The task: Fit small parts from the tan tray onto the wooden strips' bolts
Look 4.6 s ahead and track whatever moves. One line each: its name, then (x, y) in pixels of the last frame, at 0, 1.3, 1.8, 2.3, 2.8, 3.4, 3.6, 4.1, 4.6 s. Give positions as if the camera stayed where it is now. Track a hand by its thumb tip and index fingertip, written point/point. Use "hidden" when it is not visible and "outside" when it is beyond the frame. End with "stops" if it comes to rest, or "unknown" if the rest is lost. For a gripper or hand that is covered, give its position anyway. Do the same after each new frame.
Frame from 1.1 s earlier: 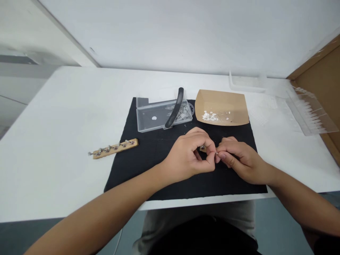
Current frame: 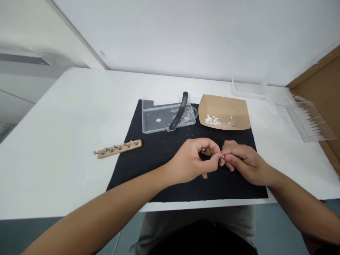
small metal peg: (223, 157) (225, 157) (225, 159) (225, 154) (225, 148) stops
left hand: (222, 163)/(219, 160) (223, 163)/(229, 155) (226, 165)/(227, 161) (223, 158)/(222, 155) (221, 153)/(222, 152) (218, 150)/(222, 149) (219, 153)/(223, 153) (218, 152)/(224, 154) (217, 151)/(222, 152)
right hand: (224, 157)/(224, 168) (228, 157)/(226, 168) (227, 159)/(226, 170) (225, 154)/(218, 160) (226, 148)/(220, 154) (227, 147)/(218, 148) (226, 148)/(217, 148) (227, 147)/(218, 149) (229, 147)/(219, 150)

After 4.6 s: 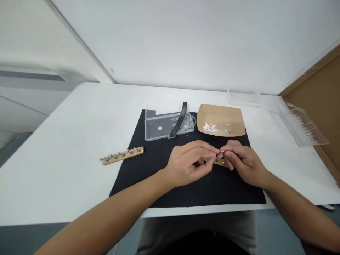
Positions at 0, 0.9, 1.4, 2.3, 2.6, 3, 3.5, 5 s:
small metal peg: (222, 152) (232, 134) (229, 134) (223, 151) (219, 155) (218, 156) (215, 159) (218, 157)
left hand: (213, 157)/(217, 157) (203, 135)/(203, 135) (206, 123)/(207, 123) (211, 167)/(211, 153) (208, 163)/(208, 155) (207, 163)/(206, 155) stops
right hand: (224, 153)/(215, 155) (233, 136)/(229, 138) (230, 136)/(226, 137) (220, 152)/(214, 150) (220, 154)/(211, 153) (218, 156)/(216, 157) (213, 161)/(214, 161) (219, 159)/(220, 160)

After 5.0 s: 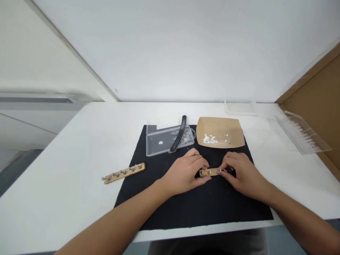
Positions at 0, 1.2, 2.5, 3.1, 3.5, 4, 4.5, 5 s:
small metal peg: (231, 170) (231, 170) (231, 170) (229, 167) (229, 164) (234, 154) (220, 182) (220, 185)
left hand: (210, 176)/(207, 170) (210, 177)/(206, 171) (210, 177)/(206, 170) (210, 177)/(207, 170) (209, 177)/(207, 170) (215, 184)/(208, 166) (217, 187)/(224, 184) (220, 190)/(221, 186)
right hand: (221, 171)/(222, 173) (219, 174)/(220, 171) (222, 170)/(222, 170) (227, 170)/(228, 167) (228, 165)/(231, 166) (232, 156)/(234, 159) (219, 184)/(221, 187) (220, 191)/(223, 189)

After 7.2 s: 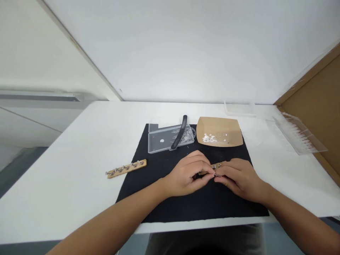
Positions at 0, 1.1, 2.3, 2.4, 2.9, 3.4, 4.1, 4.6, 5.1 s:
right hand: (215, 180)/(216, 178) (214, 176)/(219, 181) (214, 177)/(222, 188) (215, 177)/(222, 188) (214, 177)/(215, 178) (213, 182)/(215, 181) (214, 184)/(215, 186) (212, 182)/(216, 179) (215, 188)/(219, 180)

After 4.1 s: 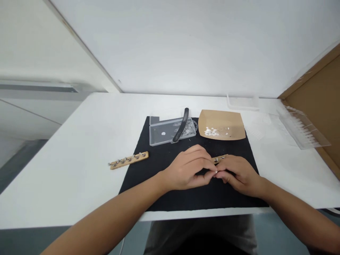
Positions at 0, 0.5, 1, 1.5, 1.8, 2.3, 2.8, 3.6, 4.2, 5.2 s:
small metal peg: (217, 171) (219, 170) (221, 168) (220, 164) (219, 165) (219, 165) (218, 166) (218, 167) stops
left hand: (215, 172)/(219, 172) (215, 172)/(218, 169) (217, 167)/(219, 167) (213, 164)/(217, 163) (212, 163)/(216, 163) (212, 163)/(215, 164) (212, 166)/(213, 166) (214, 170)/(213, 168) (213, 168)/(215, 165) (210, 169)/(213, 168)
right hand: (216, 176)/(216, 178) (214, 174)/(218, 172) (217, 180)/(220, 173) (216, 166)/(219, 166) (215, 166)/(219, 167) (215, 167)/(219, 168) (214, 174)/(220, 173) (215, 172)/(220, 177) (215, 169)/(218, 170) (212, 171)/(219, 170)

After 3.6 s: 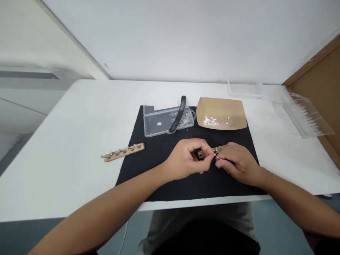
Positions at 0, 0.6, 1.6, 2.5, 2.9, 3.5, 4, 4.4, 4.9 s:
small metal peg: (217, 157) (217, 157) (215, 159) (214, 160) (215, 158) (218, 161) (220, 165) (218, 165) (222, 156)
left hand: (214, 160)/(212, 159) (213, 158)/(215, 156) (209, 159)/(212, 159) (215, 164)/(214, 162) (216, 164)/(215, 162) (218, 167)/(218, 162) (219, 167)/(220, 166) (218, 163)/(218, 166) (207, 142)/(209, 142)
right hand: (215, 162)/(219, 167) (214, 160)/(218, 160) (211, 162)/(218, 161) (214, 163)/(211, 161) (215, 161)/(211, 162) (217, 163)/(211, 163) (218, 170)/(215, 167) (215, 169)/(214, 165) (221, 157)/(214, 155)

